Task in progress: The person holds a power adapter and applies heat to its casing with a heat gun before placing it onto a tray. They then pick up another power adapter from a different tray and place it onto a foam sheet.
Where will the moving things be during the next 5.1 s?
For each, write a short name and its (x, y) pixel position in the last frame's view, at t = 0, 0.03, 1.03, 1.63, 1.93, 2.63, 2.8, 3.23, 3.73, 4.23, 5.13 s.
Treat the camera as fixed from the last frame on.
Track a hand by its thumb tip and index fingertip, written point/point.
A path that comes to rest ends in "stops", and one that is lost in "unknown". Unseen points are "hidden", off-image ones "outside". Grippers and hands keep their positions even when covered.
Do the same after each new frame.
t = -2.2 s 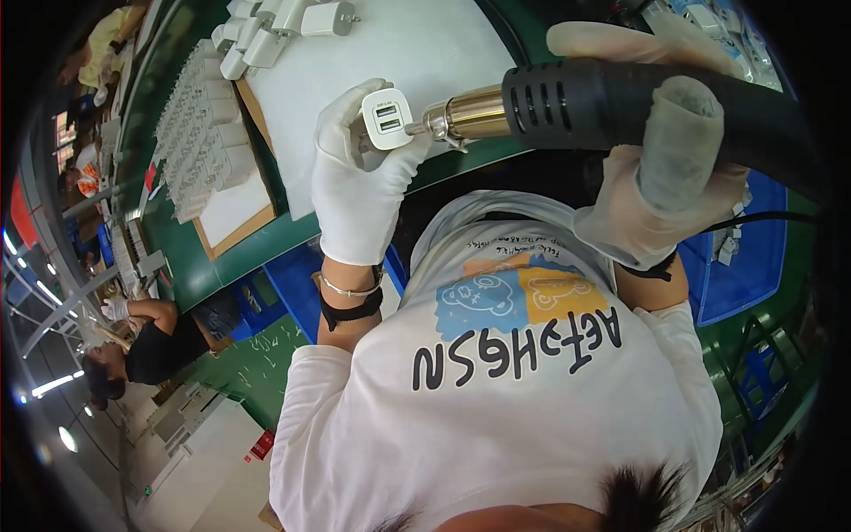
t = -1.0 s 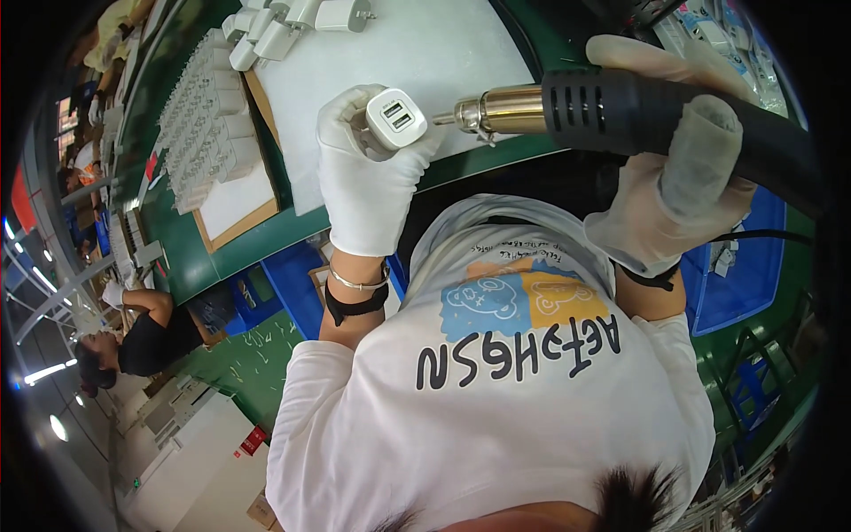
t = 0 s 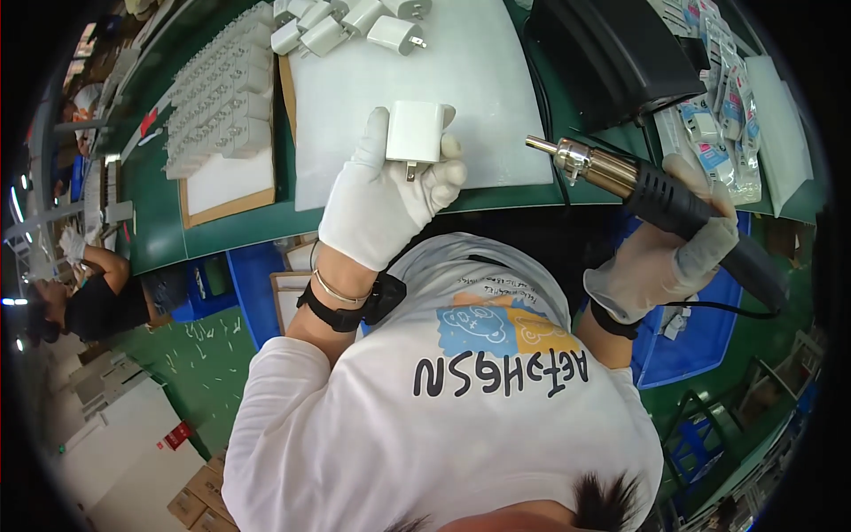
black heat gun with metal nozzle: (672, 206) (669, 205) (590, 177) (627, 164) (642, 161) (663, 194) (656, 184) (673, 198) (637, 215) stops
white USB power adapter: (415, 133) (416, 133) (359, 157) (218, 159) stops
white USB power adapter: (394, 35) (394, 35) (394, 35) (394, 35) (394, 35) (387, 46) (385, 46) (397, 97) (420, 137) (429, 142) (406, 143)
left hand: (360, 110)/(446, 114) (363, 110)/(448, 116) (378, 172)/(330, 130) (235, 164)/(215, 140) (231, 139)/(208, 109) (397, 68)/(379, 53) (393, 62)/(370, 46) (415, 129)/(401, 74) (444, 170)/(421, 111) (450, 174)/(427, 118) (444, 165)/(422, 118)
right hand: (733, 238)/(706, 179) (733, 238)/(706, 178) (640, 217)/(648, 137) (656, 180)/(651, 134) (666, 184)/(666, 139) (679, 214)/(690, 172) (672, 205)/(685, 169) (707, 233)/(703, 177) (680, 253)/(682, 179) (658, 249)/(668, 172) (664, 252)/(674, 176)

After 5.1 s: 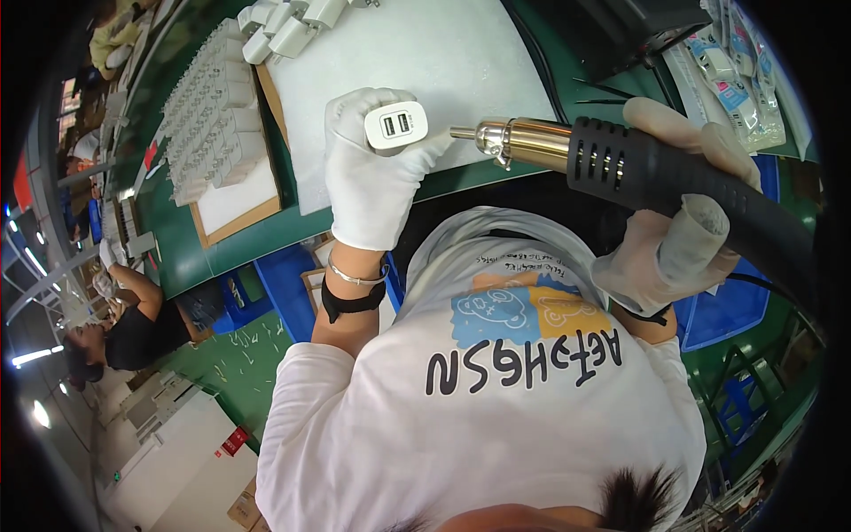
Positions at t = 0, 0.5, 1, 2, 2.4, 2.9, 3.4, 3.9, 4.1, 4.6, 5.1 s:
black heat gun with metal nozzle: (652, 170) (624, 176) (648, 166) (638, 165) (659, 150) (644, 158) (619, 154) (640, 158) (614, 148) (627, 151) (600, 150)
white USB power adapter: (395, 126) (397, 133) (400, 128) (388, 127) (401, 124) (409, 121) (412, 123) (413, 123) (413, 123) (403, 116) (403, 115)
left hand: (441, 142)/(405, 97) (448, 147)/(413, 101) (445, 143)/(414, 92) (426, 133)/(394, 83) (440, 150)/(400, 85) (448, 150)/(406, 90) (454, 154)/(408, 93) (452, 151)/(408, 93) (454, 151)/(408, 94) (451, 143)/(398, 87) (446, 141)/(394, 88)
right hand: (696, 219)/(696, 120) (686, 229)/(691, 124) (707, 220)/(704, 113) (692, 220)/(673, 111) (724, 193)/(705, 105) (708, 194)/(699, 101) (695, 197)/(676, 97) (693, 199)/(671, 97) (680, 216)/(656, 102) (683, 200)/(675, 102) (673, 178)/(651, 90)

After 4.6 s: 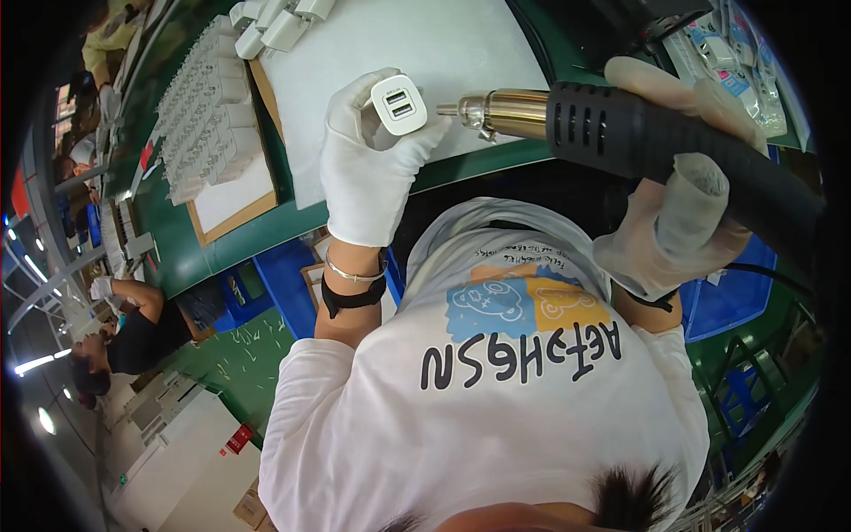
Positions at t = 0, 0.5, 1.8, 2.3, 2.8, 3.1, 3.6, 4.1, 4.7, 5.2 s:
black heat gun with metal nozzle: (634, 136) (606, 135) (680, 121) (699, 146) (717, 153) (689, 178) (636, 164) (705, 148) (707, 144) (712, 129)
white USB power adapter: (399, 105) (400, 104) (407, 104) (407, 96) (411, 87) (412, 82) (398, 92) (375, 106) (324, 93) (345, 97)
left hand: (449, 132)/(393, 76) (444, 130)/(389, 77) (453, 127)/(396, 74) (454, 114)/(391, 68) (460, 104)/(397, 60) (461, 103)/(400, 53) (439, 117)/(384, 63) (425, 124)/(365, 71) (374, 93)/(314, 61) (288, 105)/(371, 64)
right hand: (694, 187)/(681, 86) (683, 164)/(657, 74) (753, 186)/(716, 80) (770, 211)/(724, 108) (786, 223)/(755, 127) (769, 262)/(750, 135) (741, 284)/(738, 111) (777, 216)/(752, 106) (783, 196)/(733, 108) (788, 177)/(738, 92)

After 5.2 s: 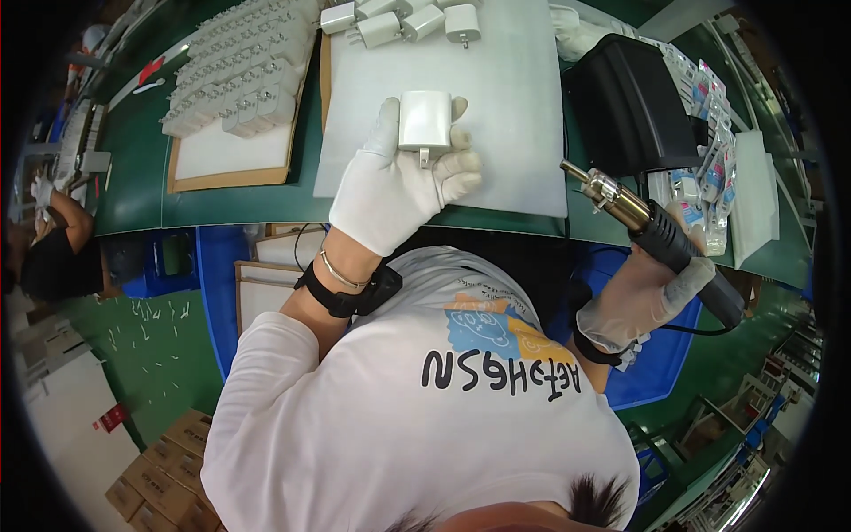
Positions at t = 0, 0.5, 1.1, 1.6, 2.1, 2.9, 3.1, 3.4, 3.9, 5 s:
black heat gun with metal nozzle: (668, 242) (658, 235) (646, 232) (650, 234) (652, 250) (649, 260) (640, 260) (627, 250) (640, 253) (644, 240)
white USB power adapter: (424, 121) (378, 134) (210, 142) (223, 134) stops
white USB power adapter: (379, 29) (379, 29) (379, 29) (379, 29) (381, 41) (466, 151) (473, 157) (466, 158) (467, 159) (460, 153)
left hand: (374, 98)/(458, 107) (409, 157)/(370, 99) (221, 152)/(212, 118) (343, 47)/(347, 11) (388, 64)/(379, 34) (479, 185)/(477, 129) (485, 189)/(482, 130) (479, 190)/(473, 132) (477, 185)/(475, 132) (474, 192)/(473, 126)
right hand: (714, 275)/(694, 223) (703, 265)/(686, 217) (694, 260)/(678, 220) (691, 260)/(682, 213) (693, 275)/(683, 230) (689, 298)/(690, 237) (677, 312)/(685, 246) (652, 292)/(672, 238) (664, 290)/(677, 231) (685, 269)/(684, 220)

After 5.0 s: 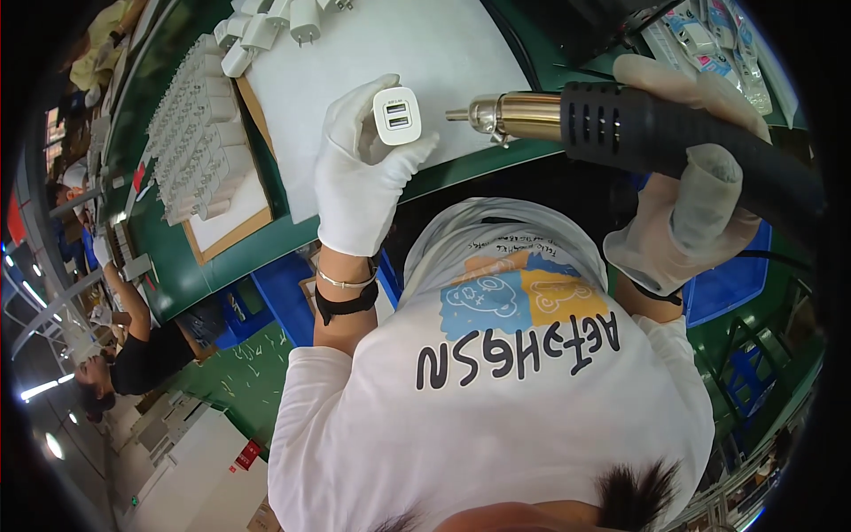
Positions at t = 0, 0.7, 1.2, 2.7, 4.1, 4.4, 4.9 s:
black heat gun with metal nozzle: (641, 130) (622, 124) (613, 132) (593, 143) (595, 113) (655, 110) (674, 124)
white USB power adapter: (396, 116) (401, 119) (397, 121) (395, 115) (394, 120) (376, 115) (362, 115)
left hand: (435, 147)/(393, 81) (438, 150)/(395, 86) (439, 150)/(392, 89) (430, 145)/(380, 89) (433, 142)/(383, 93) (422, 131)/(375, 92) (302, 120)/(387, 79)
right hand: (720, 166)/(693, 77) (688, 153)/(672, 62) (682, 156)/(665, 71) (638, 183)/(632, 90) (638, 149)/(616, 59) (727, 161)/(684, 74) (742, 155)/(699, 92)

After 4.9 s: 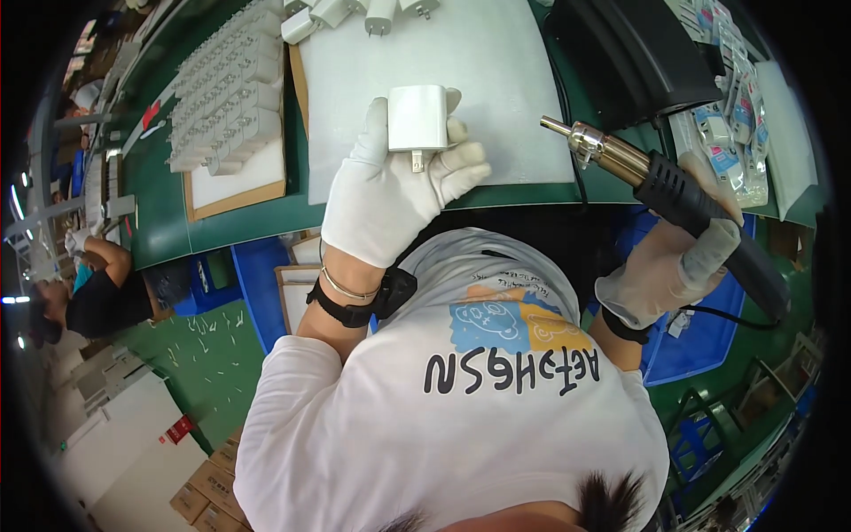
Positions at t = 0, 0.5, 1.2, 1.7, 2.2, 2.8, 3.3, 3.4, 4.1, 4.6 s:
black heat gun with metal nozzle: (681, 198) (670, 187) (661, 174) (664, 183) (663, 189) (669, 186) (685, 206) (683, 203) (691, 216) (690, 228)
white USB power adapter: (418, 118) (351, 151) (187, 196) (218, 173) (218, 171) hidden hidden hidden hidden hidden
white USB power adapter: (380, 15) (380, 15) (380, 15) (380, 15) (380, 15) (380, 15) (391, 11) (389, 9) (386, 55) (451, 130)
left hand: (365, 103)/(451, 94) (389, 166)/(316, 109) (197, 195)/(172, 180) (237, 175)/(209, 158) (240, 173)/(205, 161) (260, 98)/(238, 84) (410, 23)/(376, 19) (412, 26)/(376, 22) (404, 91)/(385, 37) (473, 167)/(450, 104)
right hand: (730, 230)/(707, 176) (724, 221)/(699, 162) (716, 207)/(694, 156) (714, 211)/(699, 159) (714, 217)/(698, 164) (717, 216)/(706, 168) (723, 234)/(715, 188) (721, 231)/(716, 186) (732, 251)/(721, 199) (744, 277)/(725, 193)

